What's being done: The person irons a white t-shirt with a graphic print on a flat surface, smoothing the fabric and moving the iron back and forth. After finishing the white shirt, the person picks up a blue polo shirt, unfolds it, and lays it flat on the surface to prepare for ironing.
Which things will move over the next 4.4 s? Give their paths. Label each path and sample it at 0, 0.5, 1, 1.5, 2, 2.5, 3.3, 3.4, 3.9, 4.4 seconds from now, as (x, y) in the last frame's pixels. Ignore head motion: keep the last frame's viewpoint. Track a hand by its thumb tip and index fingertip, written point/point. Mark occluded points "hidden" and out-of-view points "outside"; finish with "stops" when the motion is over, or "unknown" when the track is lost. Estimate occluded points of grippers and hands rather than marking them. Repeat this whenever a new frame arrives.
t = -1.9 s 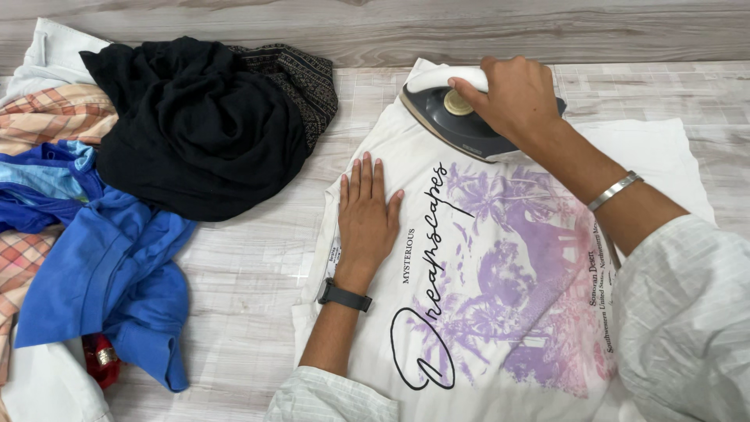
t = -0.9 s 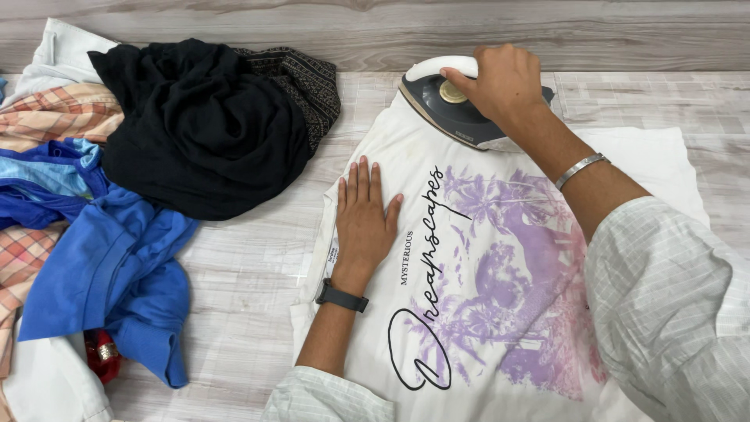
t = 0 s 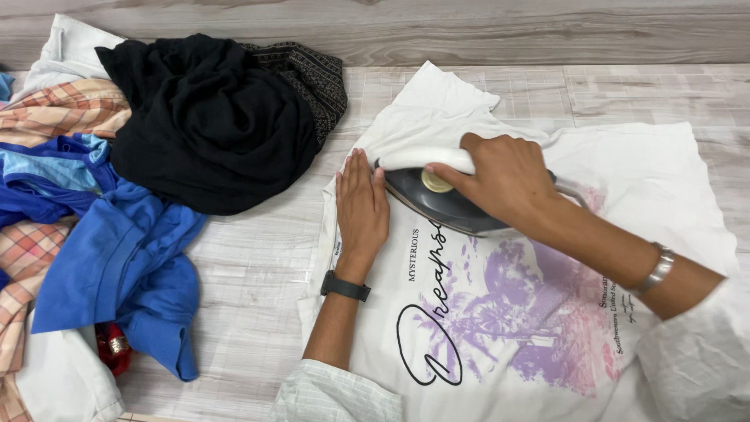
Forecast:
dark grey iron with white handle: (457, 193) (443, 162) (498, 192) (423, 171) (514, 269) (416, 197) (570, 187) (603, 183) (707, 219) (741, 196)
left hand: (379, 171)/(360, 153) (382, 181)/(362, 155) (379, 181)/(356, 155) (366, 182)/(351, 154) (363, 180)/(349, 151) (340, 180)/(336, 153) (347, 177)/(329, 151) (348, 176)/(330, 151) (360, 170)/(339, 146) (485, 190)/(453, 154)
right hand: (432, 167)/(474, 159) (416, 136)/(460, 132) (476, 168)/(517, 161) (394, 149)/(437, 144) (493, 256)/(529, 234) (386, 180)/(431, 174) (548, 159)/(595, 163) (583, 150)/(631, 157) (691, 189)/(740, 187) (728, 161)/outside

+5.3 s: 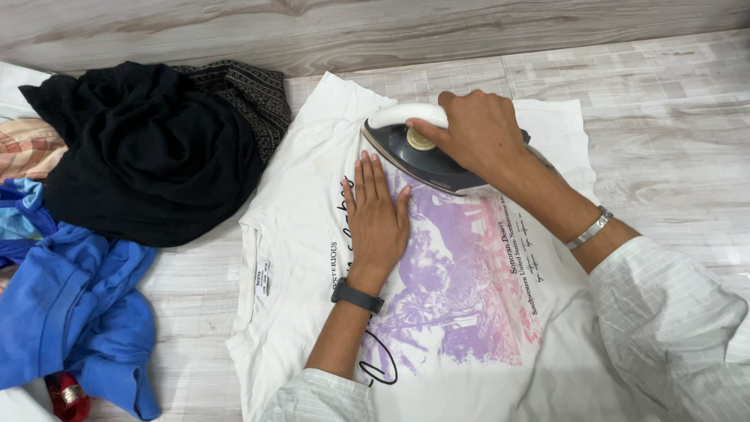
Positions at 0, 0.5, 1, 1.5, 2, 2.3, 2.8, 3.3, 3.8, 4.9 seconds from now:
dark grey iron with white handle: (438, 150) (547, 129) (624, 140) (729, 185) (724, 214) (655, 232) (573, 140) (625, 227) (591, 148) (587, 197)
white t-shirt with purple graphic print: (428, 270) (428, 270) (428, 270) (428, 270) (478, 238) (477, 236) (461, 221) (455, 214) (466, 214) (442, 198)
left hand: (406, 188)/(371, 159) (412, 195)/(381, 161) (415, 196)/(387, 163) (504, 210)/(484, 165) (596, 167)/(584, 127) (523, 152)/(502, 117) (504, 136)/(492, 103) (499, 128)/(488, 96) (499, 109)/(494, 83) (501, 123)/(500, 89)
right hand: (409, 131)/(450, 122) (523, 103)/(566, 95) (608, 110)/(660, 113) (711, 151)/outside (737, 185)/outside (665, 209)/(671, 203) (575, 102)/(580, 66) (608, 215)/(599, 175) (556, 101)/(582, 108) (555, 179)/(561, 185)

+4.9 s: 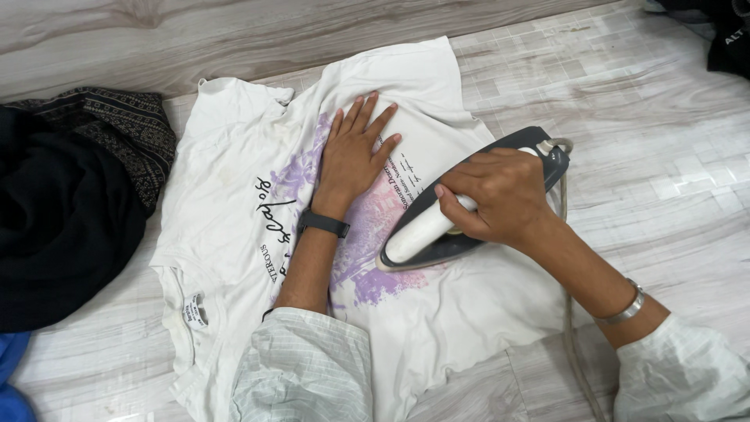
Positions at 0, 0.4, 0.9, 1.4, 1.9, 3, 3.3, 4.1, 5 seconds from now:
dark grey iron with white handle: (472, 203) (531, 268) (515, 253) (606, 331) (681, 256) (398, 241) (390, 280) (419, 292) (429, 280)
white t-shirt with purple graphic print: (346, 220) (334, 211) (336, 209) (325, 234) (446, 247) (400, 242) (397, 243) (392, 244) (391, 248)
left hand: (398, 137)/(394, 105) (392, 128)/(386, 94) (383, 129)/(375, 98) (389, 169)/(372, 130) (576, 231)/(575, 182) (309, 196)/(302, 161) (310, 191)/(301, 155) (299, 196)/(292, 162) (290, 221)/(284, 189)
right hand: (441, 189)/(450, 194) (506, 263)/(514, 268) (485, 234)/(491, 240) (579, 303)/(583, 310) outside/(709, 217) (348, 203)/(376, 207) (352, 278)/(369, 270) (384, 285)/(398, 279) (389, 260)/(407, 253)

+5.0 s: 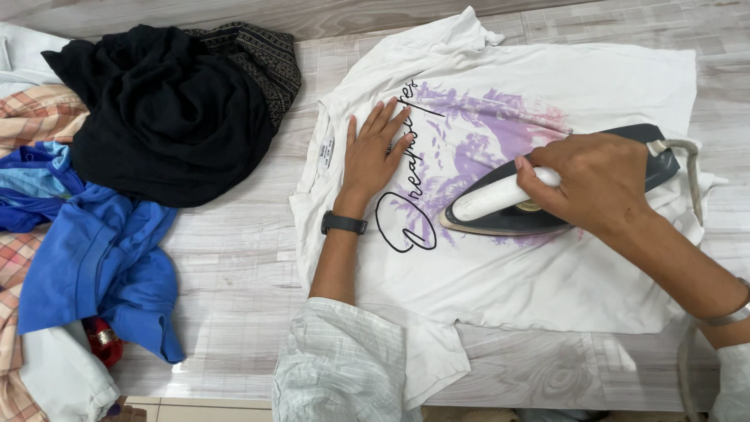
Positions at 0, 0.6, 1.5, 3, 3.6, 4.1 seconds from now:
dark grey iron with white handle: (551, 188) (475, 224) (538, 195) (433, 210) (433, 224) (479, 126)
white t-shirt with purple graphic print: (486, 188) (483, 192) (490, 192) (526, 193) (532, 188) (530, 201)
left hand: (411, 138)/(408, 110) (407, 138)/(406, 110) (436, 145)/(428, 109) (426, 309)/(343, 276) (426, 316)/(351, 272) (422, 316)/(357, 271)
right hand: (517, 164)/(530, 164) (434, 233)/(457, 225) (504, 184)/(514, 182) (383, 192)/(412, 194) (395, 231)/(410, 227) (439, 85)/(469, 108)

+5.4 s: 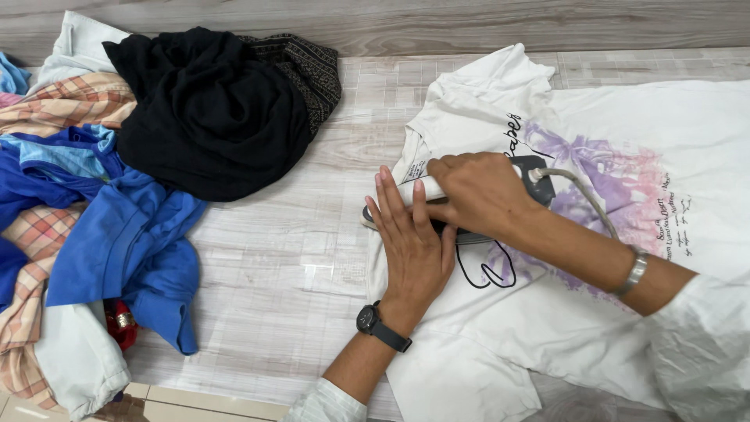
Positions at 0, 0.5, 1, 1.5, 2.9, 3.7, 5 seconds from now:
dark grey iron with white handle: (465, 199) (471, 135) (519, 140) (650, 169) (536, 157) (497, 169) (539, 244)
white t-shirt with purple graphic print: (562, 223) (562, 229) (579, 231) (559, 243) (509, 224) (499, 224) (504, 263)
left hand: (458, 222)/(412, 181) (459, 231)/(425, 190) (460, 233)/(427, 191) (424, 238)/(390, 195) (423, 131)/(408, 105) (405, 116)/(411, 99) (431, 142)/(427, 116)
right hand: (423, 203)/(447, 175) (420, 125)/(471, 107) (472, 128)/(524, 111) (597, 149)/(674, 144) (482, 140)/(535, 131) (445, 136)/(492, 143) (485, 248)/(523, 226)

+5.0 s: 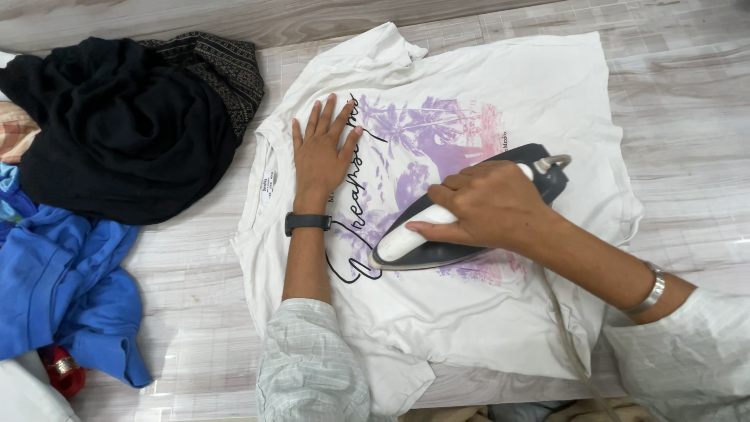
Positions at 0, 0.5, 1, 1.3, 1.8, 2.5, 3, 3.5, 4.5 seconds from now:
dark grey iron with white handle: (466, 213) (606, 168) (610, 212) (589, 208) (530, 170) (564, 113) (605, 135) (618, 119) (678, 128)
left hand: (360, 130)/(351, 105) (366, 135)/(357, 107) (370, 183)/(359, 152) (379, 163)/(359, 141) (437, 131)/(419, 110) (456, 150)/(438, 119) (452, 148)/(437, 117) unknown
right hand: (417, 226)/(450, 198) (560, 140)/(599, 142) (557, 199)/(591, 188) (546, 180)/(581, 173) (480, 142)/(531, 137) (525, 84)/(577, 82) (571, 92)/(622, 105) (590, 65)/(639, 88) (651, 78)/(704, 101)

